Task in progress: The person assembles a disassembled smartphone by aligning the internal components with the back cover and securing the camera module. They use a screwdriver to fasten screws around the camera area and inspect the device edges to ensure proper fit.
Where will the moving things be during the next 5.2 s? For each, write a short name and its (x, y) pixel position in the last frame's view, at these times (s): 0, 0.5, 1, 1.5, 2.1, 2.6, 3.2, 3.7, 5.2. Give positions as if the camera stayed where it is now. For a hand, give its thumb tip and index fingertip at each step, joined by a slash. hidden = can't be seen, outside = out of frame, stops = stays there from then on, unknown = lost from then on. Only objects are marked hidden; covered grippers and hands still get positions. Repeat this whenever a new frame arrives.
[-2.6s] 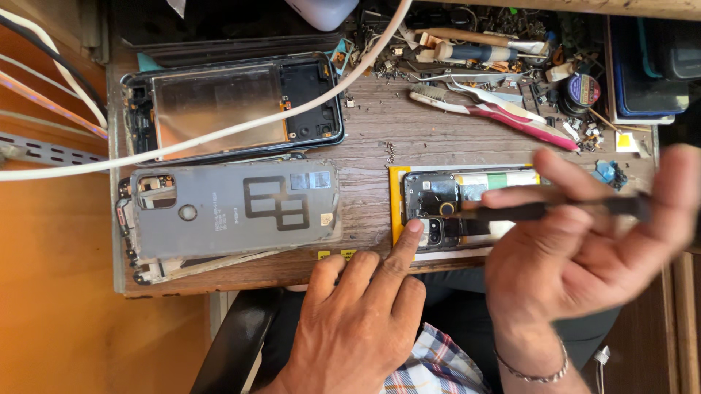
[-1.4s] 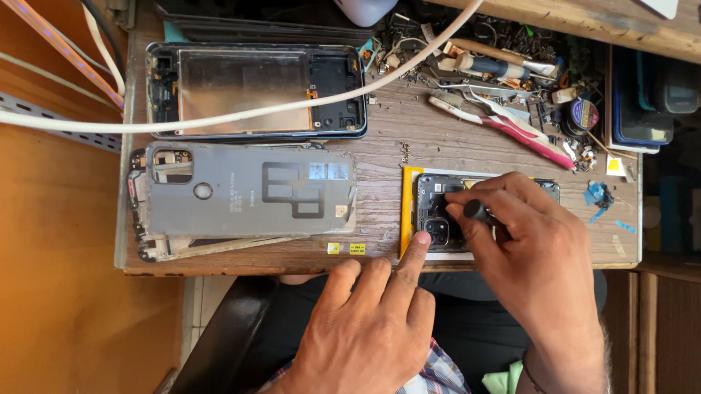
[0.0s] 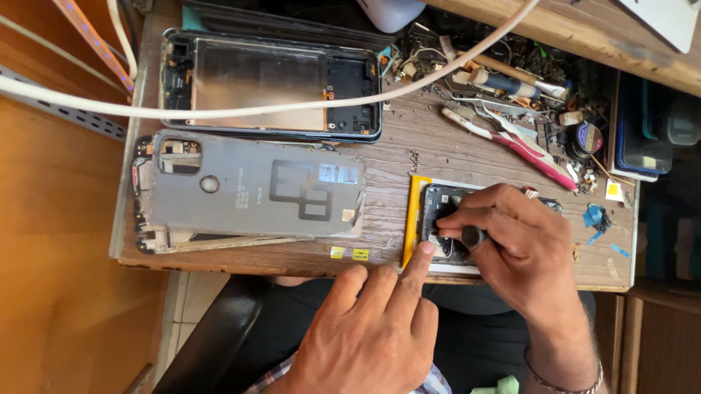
black precision screwdriver: (468, 235) (476, 235) (475, 233) (478, 235) (589, 248) (566, 255) (570, 247) (566, 250) (536, 230)
left hand: (417, 315)/(395, 310) (416, 318)/(394, 308) (419, 315)/(395, 305) (421, 314)/(397, 297) (431, 302)/(450, 267) (430, 300)/(457, 253) (431, 291)/(448, 254) (433, 297)/(445, 261) (423, 283)/(433, 260)
right hand: (469, 228)/(451, 218) (467, 227)/(449, 215) (473, 228)/(449, 213) (481, 233)/(453, 212) (588, 241)/(662, 225) (548, 244)/(655, 236) (544, 234)/(658, 218) (524, 242)/(647, 210) (482, 232)/(550, 182)

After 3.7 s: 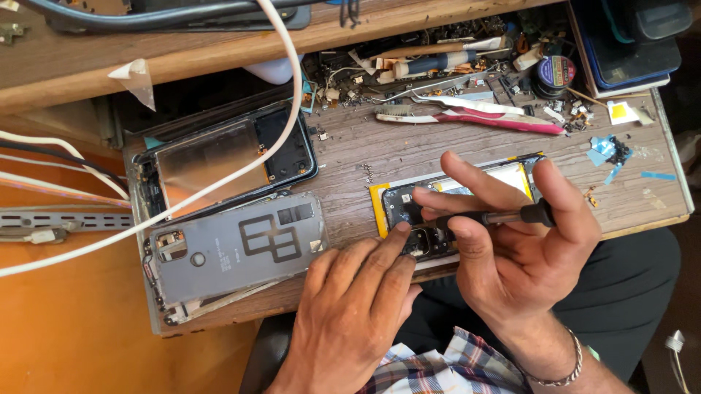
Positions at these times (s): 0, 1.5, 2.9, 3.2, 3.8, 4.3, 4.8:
black precision screwdriver: (487, 219) (462, 207) (432, 160) (422, 164) (425, 194) (487, 141) (452, 177)
left hand: (415, 294)/(408, 258) (394, 283)/(395, 260) (393, 297)/(390, 267) stops
right hand: (458, 221)/(537, 159) (425, 222)/(449, 161) (417, 170)/(410, 156) (434, 161)/(403, 157) (408, 187)/(398, 182) (463, 156)/(447, 126) (449, 166)/(498, 135)

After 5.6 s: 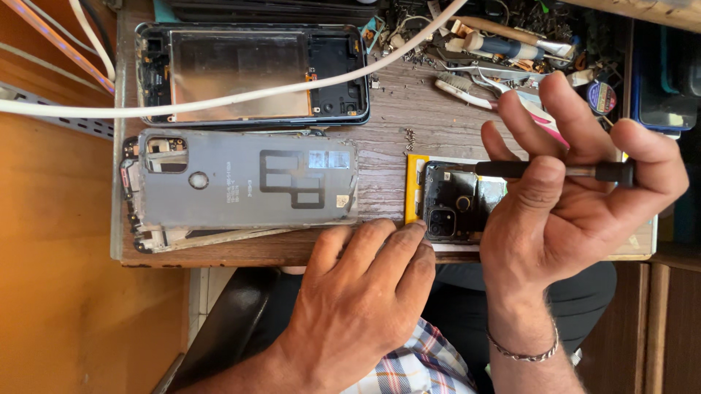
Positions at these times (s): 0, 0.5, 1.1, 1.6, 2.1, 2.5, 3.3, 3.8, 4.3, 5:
black precision screwdriver: (542, 171) (541, 171) (509, 153) (505, 148) (507, 149) (503, 146) (502, 147) (443, 130) (463, 137) (468, 130)
right hand: (541, 160)/(605, 144) (540, 161)/(602, 145) (495, 150)/(572, 87) (461, 152)/(551, 68) (475, 157)/(554, 86) (473, 154)/(544, 69) (466, 151)/(529, 99) (424, 138)/(421, 120) (471, 137)/(439, 123) (451, 127)/(452, 116)

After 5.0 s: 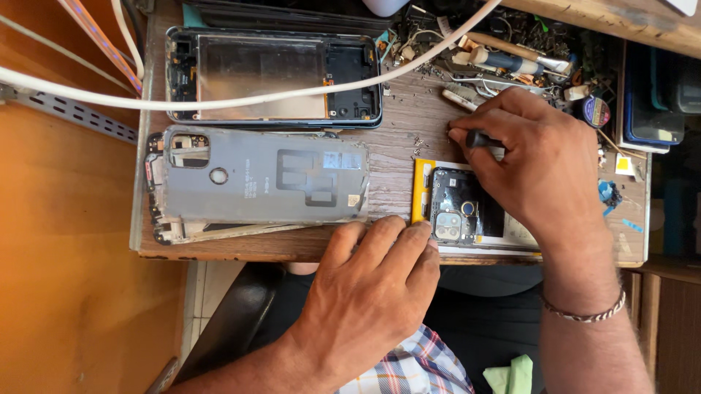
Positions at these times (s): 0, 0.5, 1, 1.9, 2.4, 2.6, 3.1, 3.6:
black precision screwdriver: (475, 139) (487, 138) (460, 259) (553, 236) (547, 221) (544, 220) (540, 220) (539, 233)
left hand: (422, 275)/(424, 248) (420, 272)/(423, 246) (414, 266)/(412, 243) (415, 270)/(418, 241) (426, 277)/(436, 247) stops
right hand: (460, 136)/(461, 126) (472, 144)/(480, 134) (448, 245)/(456, 235) (528, 250)/(554, 213) (531, 229)/(619, 210) (529, 227)/(613, 205) (523, 226)/(607, 207) (518, 235)/(601, 221)

